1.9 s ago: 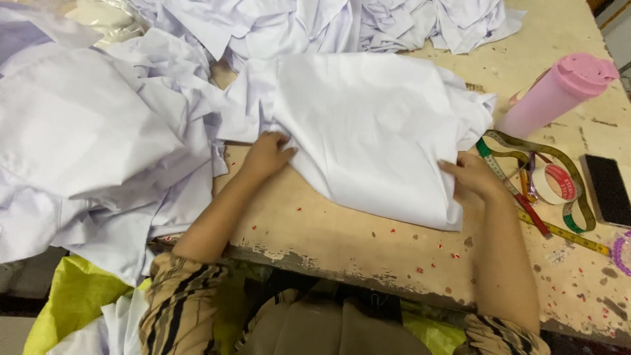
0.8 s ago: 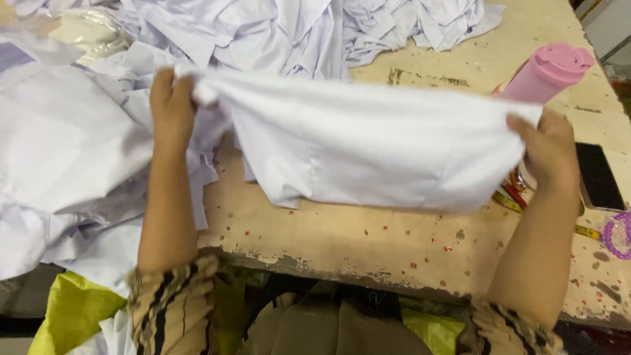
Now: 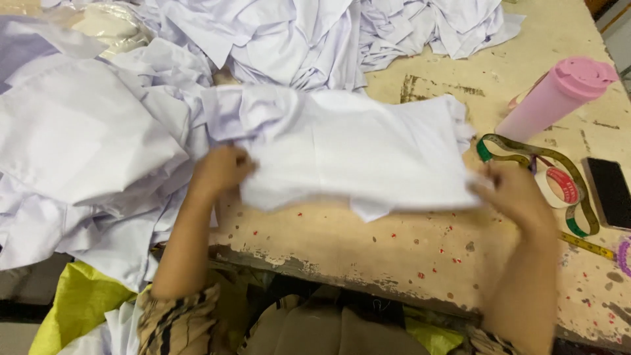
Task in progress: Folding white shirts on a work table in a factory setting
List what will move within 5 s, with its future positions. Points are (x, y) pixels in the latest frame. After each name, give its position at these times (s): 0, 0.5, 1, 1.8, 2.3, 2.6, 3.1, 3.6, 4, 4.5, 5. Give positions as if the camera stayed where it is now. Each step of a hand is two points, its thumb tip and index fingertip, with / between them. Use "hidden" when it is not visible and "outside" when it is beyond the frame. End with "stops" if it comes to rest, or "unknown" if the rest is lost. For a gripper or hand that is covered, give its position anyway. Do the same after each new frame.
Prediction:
white short-sleeved shirt: (350, 150) (346, 160) (372, 163) (414, 175) (388, 174) (369, 111) (366, 148) (370, 148) (380, 150) stops
left hand: (257, 169)/(251, 167) (257, 123)/(252, 109) (266, 175)/(250, 168) (361, 246)/(369, 223) (377, 126)/(360, 118) (342, 86)/(325, 66) (301, 154)/(281, 140) (307, 183)/(307, 163) (329, 194)/(327, 187) (336, 128)/(320, 131) (337, 181)/(341, 180)
right hand: (462, 191)/(470, 186) (361, 190)/(366, 163) (409, 138)/(406, 130) (447, 172)/(455, 159) (408, 173)/(421, 159) (435, 120)/(443, 110) (451, 186)/(457, 174) (421, 191)/(416, 178) (366, 213)/(361, 183) (342, 204)/(337, 199) (358, 174)/(360, 171)

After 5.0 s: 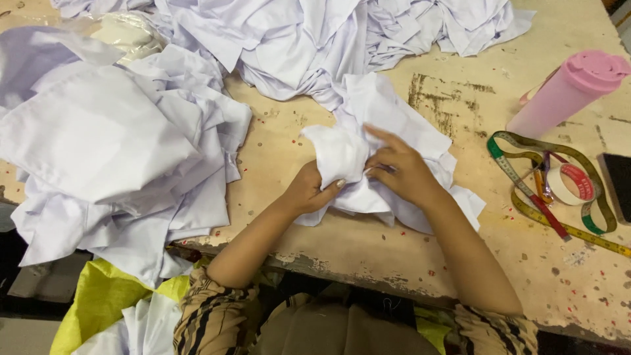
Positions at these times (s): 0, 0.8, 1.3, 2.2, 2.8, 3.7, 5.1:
white short-sleeved shirt: (385, 148) (382, 151) (384, 153) (383, 172) (396, 186) (393, 186) (371, 194)
left hand: (343, 178)/(347, 177) (339, 174)/(337, 165) (318, 174)/(322, 165) (337, 200)/(341, 197) (331, 206)/(336, 207) (308, 171)/(314, 169) (332, 208)/(337, 204)
right hand: (364, 171)/(365, 168) (347, 172)/(354, 162) (354, 176)/(354, 169) (369, 141)/(367, 120) (463, 158)/(465, 134) (357, 238)/(360, 213) (387, 203)/(393, 186)

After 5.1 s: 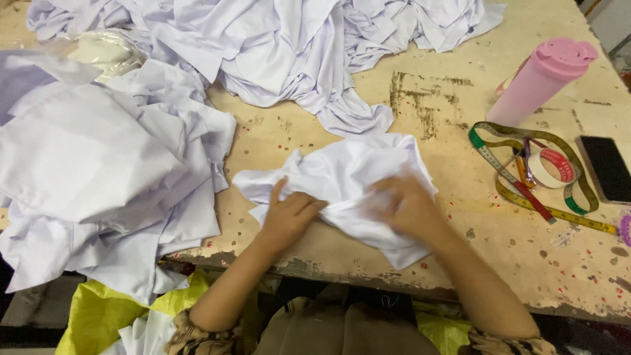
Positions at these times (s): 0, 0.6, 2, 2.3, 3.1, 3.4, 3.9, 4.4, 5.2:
white short-sleeved shirt: (355, 189) (339, 192) (333, 187) (336, 181) (339, 180) (337, 182) (341, 180) stops
left hand: (317, 206)/(322, 202) (269, 182)/(274, 178) (305, 163)/(310, 155) stops
right hand: (371, 196)/(375, 179) (452, 137)/(446, 140) (387, 145)/(393, 125) (330, 230)/(321, 223) (402, 159)/(409, 161) (415, 190)/(419, 190) (435, 168)/(436, 166) (408, 117)/(428, 132) (410, 114)/(413, 111)

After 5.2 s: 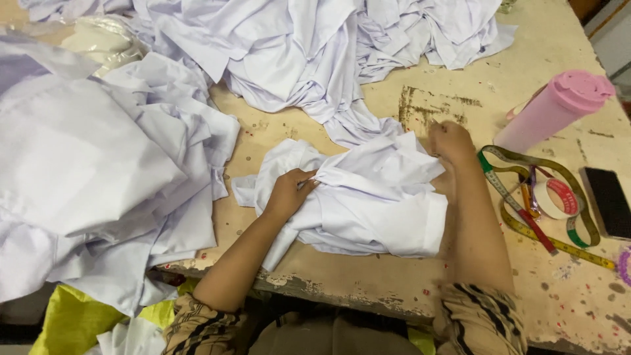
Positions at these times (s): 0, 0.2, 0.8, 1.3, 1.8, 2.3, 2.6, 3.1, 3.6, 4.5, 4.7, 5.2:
white short-sleeved shirt: (350, 199) (352, 201) (353, 200) (354, 196) (350, 199) (356, 202) (365, 203) (345, 193) (342, 190) (363, 185) (364, 184) (366, 195)
left hand: (316, 182)/(317, 171) (316, 182)/(319, 171) (319, 181)/(319, 171) (315, 174)/(312, 169) (316, 176)/(313, 171) (319, 179)/(317, 172) (320, 180)/(319, 174) (314, 175)/(310, 170) (313, 173)/(309, 168) (300, 168)/(300, 161) (303, 174)/(303, 166) (322, 183)/(318, 168)
right hand: (425, 139)/(427, 135) (427, 177)/(432, 160) (447, 224)/(450, 222) (441, 146)/(449, 145) (430, 169)/(435, 177) (450, 197)/(442, 199) (484, 172)/(480, 177) (403, 146)/(410, 144) (396, 145)/(404, 141) (455, 189)/(482, 175) (455, 189)/(465, 181) (471, 189)/(476, 178)

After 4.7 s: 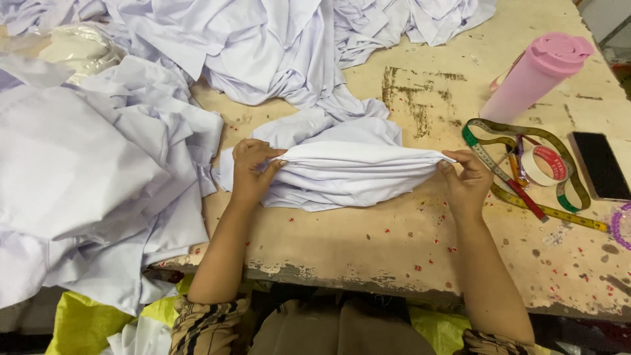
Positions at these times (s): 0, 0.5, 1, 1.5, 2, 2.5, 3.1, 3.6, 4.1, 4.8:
white short-sleeved shirt: (345, 164) (348, 174) (316, 162) (332, 210) (343, 212) (349, 205) (331, 196) (336, 194) (309, 189) (342, 194)
left hand: (285, 159)/(283, 151) (302, 166)/(297, 151) (283, 122)/(282, 111) (301, 124)/(300, 114) (307, 129)/(305, 125) (301, 126)/(300, 117) (291, 116)/(287, 107) (286, 159)/(282, 148) (268, 180)/(264, 166) (325, 119)/(321, 101)
right hand: (437, 160)/(445, 151) (452, 159)/(457, 148) (358, 181)/(376, 144) (407, 178)/(408, 163) (368, 248)/(353, 211) (405, 145)/(413, 137) (311, 219)/(303, 207) (386, 142)/(401, 121) (285, 235)/(283, 209) (422, 128)/(465, 113)

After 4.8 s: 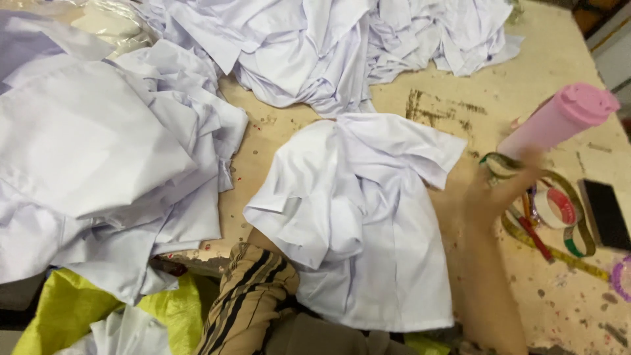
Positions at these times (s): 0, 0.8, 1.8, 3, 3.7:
white short-sleeved shirt: (360, 212) (399, 214) (395, 211) (350, 238) (376, 205)
left hand: (354, 135)/(353, 116) (349, 192)/(326, 196) (334, 186)/(332, 172) (376, 204)/(396, 187) (248, 133)/(245, 119)
right hand: (457, 160)/(502, 152) (358, 186)/(355, 176) (369, 177)/(367, 170) (435, 214)/(429, 207) (568, 170)/(566, 162)

